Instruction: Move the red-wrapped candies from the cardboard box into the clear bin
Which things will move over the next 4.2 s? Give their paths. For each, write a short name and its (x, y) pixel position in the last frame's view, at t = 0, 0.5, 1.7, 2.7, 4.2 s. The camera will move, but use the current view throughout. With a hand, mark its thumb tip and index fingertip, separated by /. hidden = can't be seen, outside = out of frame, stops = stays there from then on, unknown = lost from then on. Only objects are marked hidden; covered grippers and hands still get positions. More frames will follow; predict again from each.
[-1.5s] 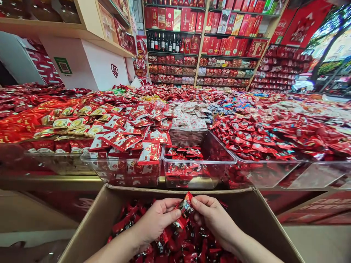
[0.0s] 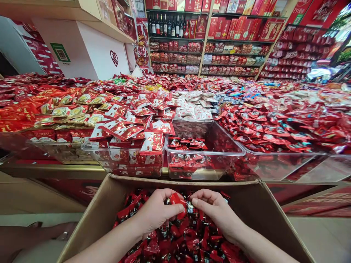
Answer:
small bunch of red-wrapped candies: (177, 203) (178, 199) (176, 201) (178, 205) (180, 211)
left hand: (185, 206)/(184, 202) (182, 205)/(182, 192) (181, 197)/(182, 206) (180, 205)/(182, 209) (179, 213)/(183, 214)
right hand: (195, 199)/(192, 199) (191, 210)/(192, 207) unknown

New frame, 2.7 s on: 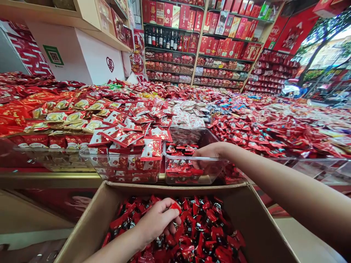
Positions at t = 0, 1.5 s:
left hand: (178, 209)/(180, 214) (177, 217)/(181, 219)

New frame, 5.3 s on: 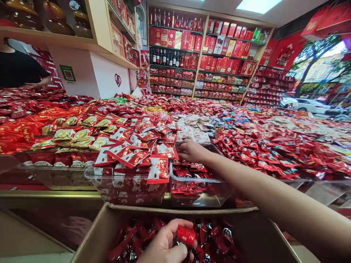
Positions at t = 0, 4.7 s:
small bunch of red-wrapped candies: (186, 238) (188, 219)
left hand: (191, 250)/(193, 229) (181, 214)/(184, 200)

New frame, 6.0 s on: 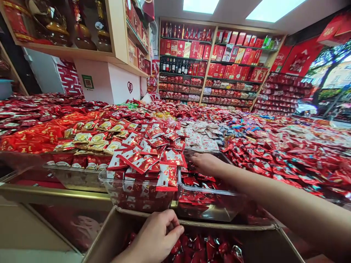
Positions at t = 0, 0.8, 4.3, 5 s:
left hand: (182, 227)/(180, 235) (182, 228)/(181, 235) outside/(201, 246) outside/(199, 246)
right hand: (197, 166)/(195, 165) (193, 179)/(195, 172) unknown

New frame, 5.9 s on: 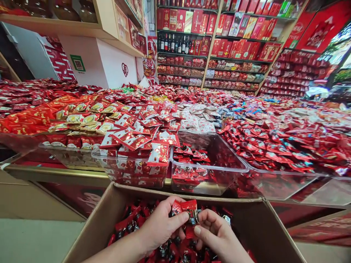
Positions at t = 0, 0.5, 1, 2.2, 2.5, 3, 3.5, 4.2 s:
red-wrapped candy: (192, 214) (192, 215) (192, 218) (194, 218) (196, 216) (211, 219) hidden hidden
red and black wrapped candy: (178, 210) (180, 205) (180, 205) (179, 212) (180, 210) (183, 216) (186, 220) (185, 222)
left hand: (191, 215)/(189, 208) (185, 219)/(190, 200) (184, 214)/(190, 199) (191, 220)/(188, 209) (190, 218)/(190, 207) (189, 223)/(190, 215) (190, 226)/(190, 224) (186, 233)/(190, 225)
right hand: (196, 226)/(197, 224) (200, 238)/(198, 224) (205, 235)/(195, 224) (200, 222)/(204, 217) (201, 220)/(205, 213) (221, 224)/(218, 219) (212, 173)/(211, 170) (212, 183)/(208, 179)

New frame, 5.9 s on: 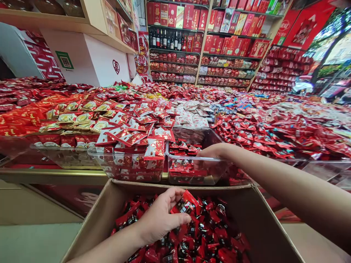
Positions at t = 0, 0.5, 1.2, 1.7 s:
red and black wrapped candy: (188, 203) (183, 195) (185, 198) (192, 204)
left hand: (191, 220)/(190, 195) (188, 205)/(187, 191) (185, 203)/(183, 192) (188, 207)/(189, 194)

